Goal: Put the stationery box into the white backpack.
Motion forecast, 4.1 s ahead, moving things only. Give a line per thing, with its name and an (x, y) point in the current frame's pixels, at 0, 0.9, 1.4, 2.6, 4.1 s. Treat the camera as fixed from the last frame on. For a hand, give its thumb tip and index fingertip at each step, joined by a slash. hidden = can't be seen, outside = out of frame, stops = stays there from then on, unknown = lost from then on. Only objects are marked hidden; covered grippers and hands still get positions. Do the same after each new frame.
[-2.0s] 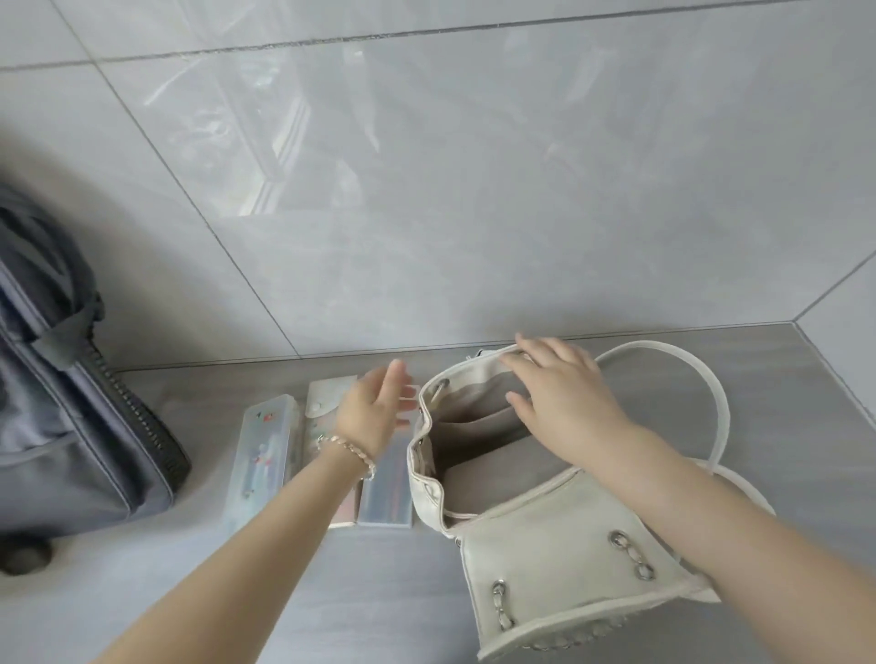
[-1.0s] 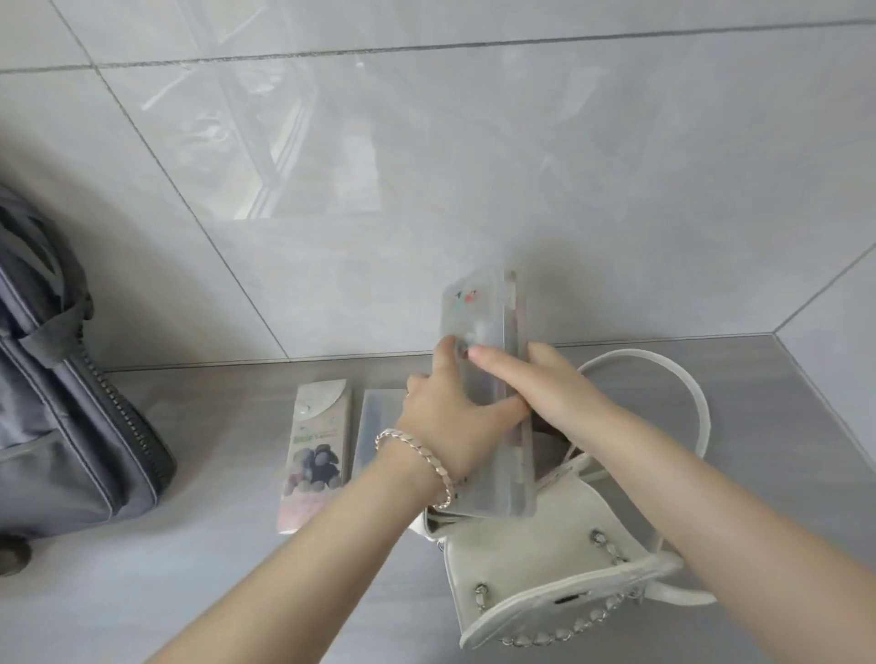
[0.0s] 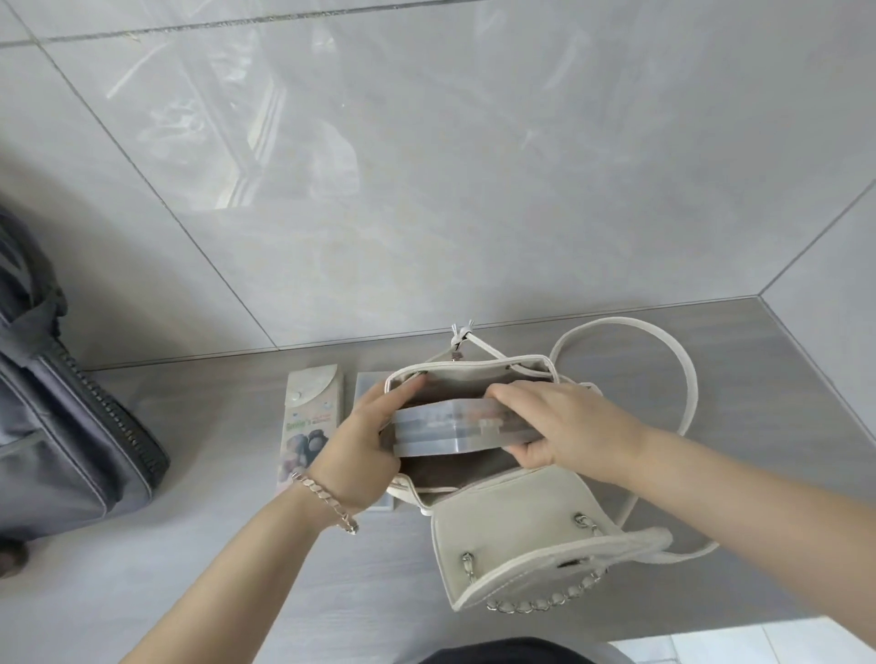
white quilted mini backpack: (490, 472) (521, 518) (518, 531) (525, 515) (515, 495)
large clear plastic pencil box: (463, 426) (482, 473) (468, 469) hidden (498, 475)
slim translucent bluish pencil box: (368, 397) (368, 397) (368, 397) (496, 398) (510, 434)
left hand: (380, 446)/(427, 376) (407, 485)/(455, 396) (433, 481)/(468, 411) (476, 433)/(455, 433) (408, 468)/(455, 402)
right hand: (498, 433)/(484, 392) (493, 500)/(509, 448) (462, 480)/(484, 438) (469, 397)/(472, 384) (475, 485)/(455, 476)

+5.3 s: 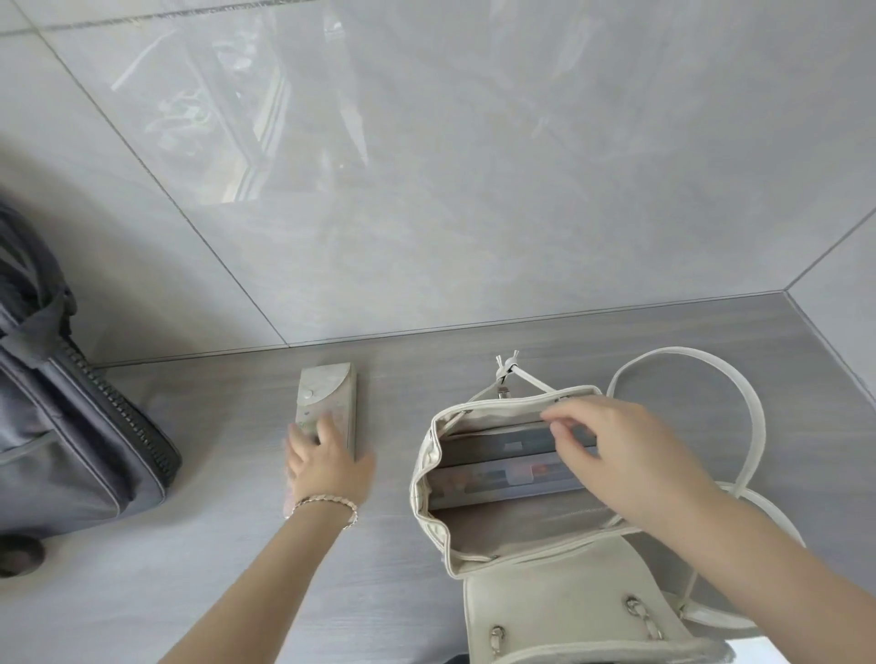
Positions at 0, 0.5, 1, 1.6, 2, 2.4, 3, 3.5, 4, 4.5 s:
white quilted mini backpack: (527, 513) (534, 518) (547, 525) (554, 516) (557, 523) (553, 516) (548, 523) (549, 519) (542, 522) (544, 509)
pink and white cartoon pencil case: (324, 431) (381, 378) (509, 479) (548, 466) (516, 474) (519, 462) (515, 475) (519, 473) (509, 472) (508, 464)
left hand: (361, 455)/(331, 420) (384, 437)/(358, 339) (459, 546)/(506, 465) (524, 514)/(536, 450) (489, 475)/(468, 422) (445, 436)/(433, 451) (467, 515)/(438, 506) (421, 445)/(441, 426) (433, 470)/(409, 445) (413, 446)/(411, 467)
right hand: (553, 419)/(530, 410) (587, 399)/(581, 369) (587, 380)/(577, 390) (566, 398)/(538, 377) (490, 535)/(464, 413) (506, 514)/(474, 409) (503, 536)/(488, 422) (486, 514)/(476, 429) (463, 500)/(449, 417) (464, 512)/(449, 415)

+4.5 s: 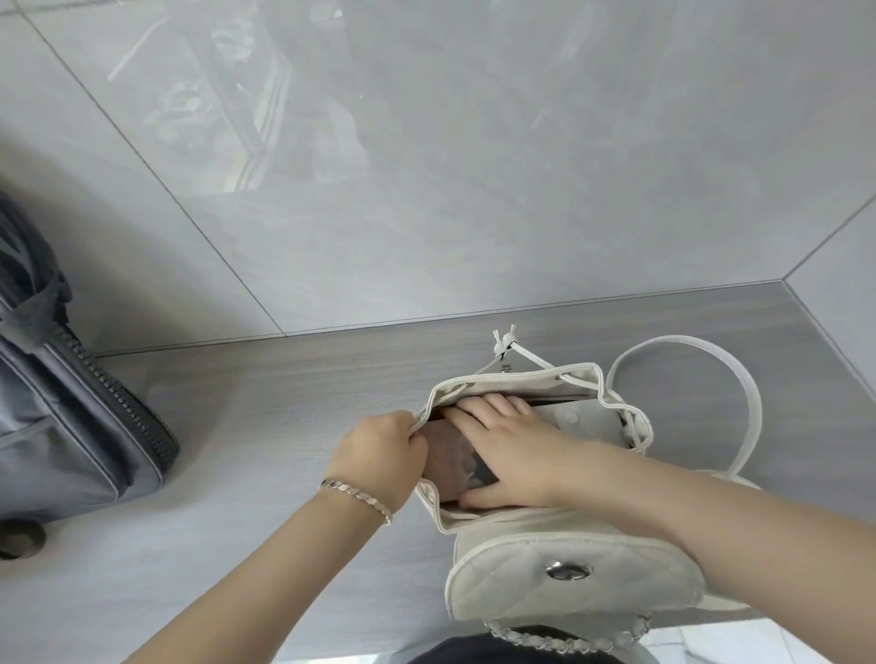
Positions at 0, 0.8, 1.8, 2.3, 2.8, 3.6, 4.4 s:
white quilted mini backpack: (534, 493) (533, 484) (493, 409) (499, 410) (503, 405) (503, 393) (501, 412)
pink and white cartoon pencil case: (500, 449) (520, 451) hidden hidden hidden hidden hidden
left hand: (406, 431)/(403, 451) (423, 436)/(426, 453) (465, 489)/(452, 418) (453, 462)/(510, 375) (522, 438)/(569, 420) (582, 495)/(564, 449) (538, 410)/(517, 410)
right hand: (455, 496)/(442, 401) (568, 402)/(585, 351) (544, 466)/(544, 393) (518, 400)/(507, 438) (516, 451)/(540, 500) (491, 482)/(512, 513) (496, 439)/(501, 428)

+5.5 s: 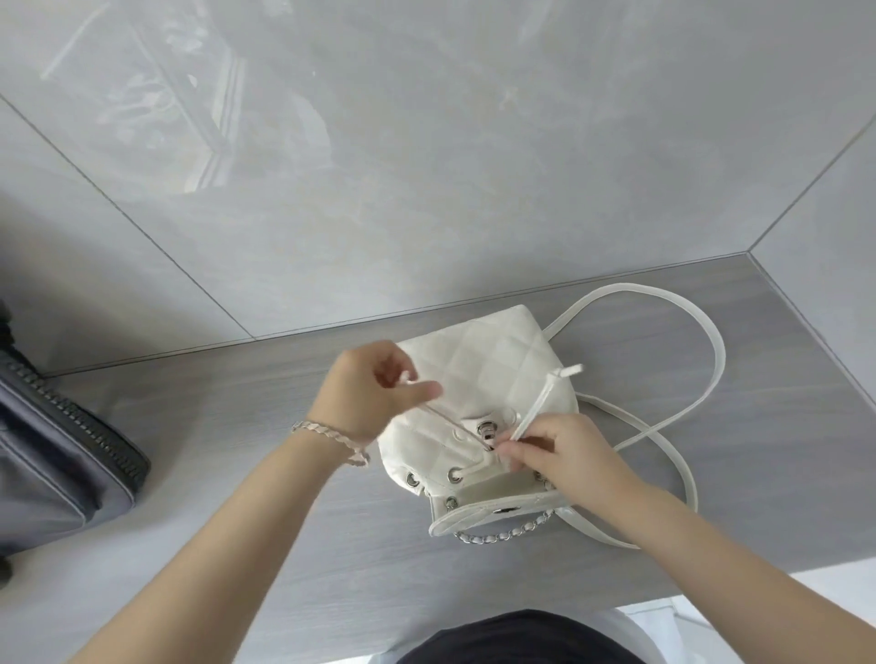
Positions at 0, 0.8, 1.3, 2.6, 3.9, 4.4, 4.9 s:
white quilted mini backpack: (479, 411) (474, 409) (471, 400) (471, 398) (470, 398) (466, 400) (655, 373)
left hand: (446, 387)/(417, 383) (484, 435)/(486, 411) (483, 424)/(487, 426) (484, 393)/(478, 401) (477, 392)/(473, 398) (487, 415)/(470, 417) (726, 374)/(703, 375)
right hand: (495, 450)/(495, 454) (490, 501)/(499, 485) (479, 437)/(484, 440) (492, 424)/(495, 414) (538, 548)/(550, 457) (618, 500)/(623, 498) outside/(845, 398)

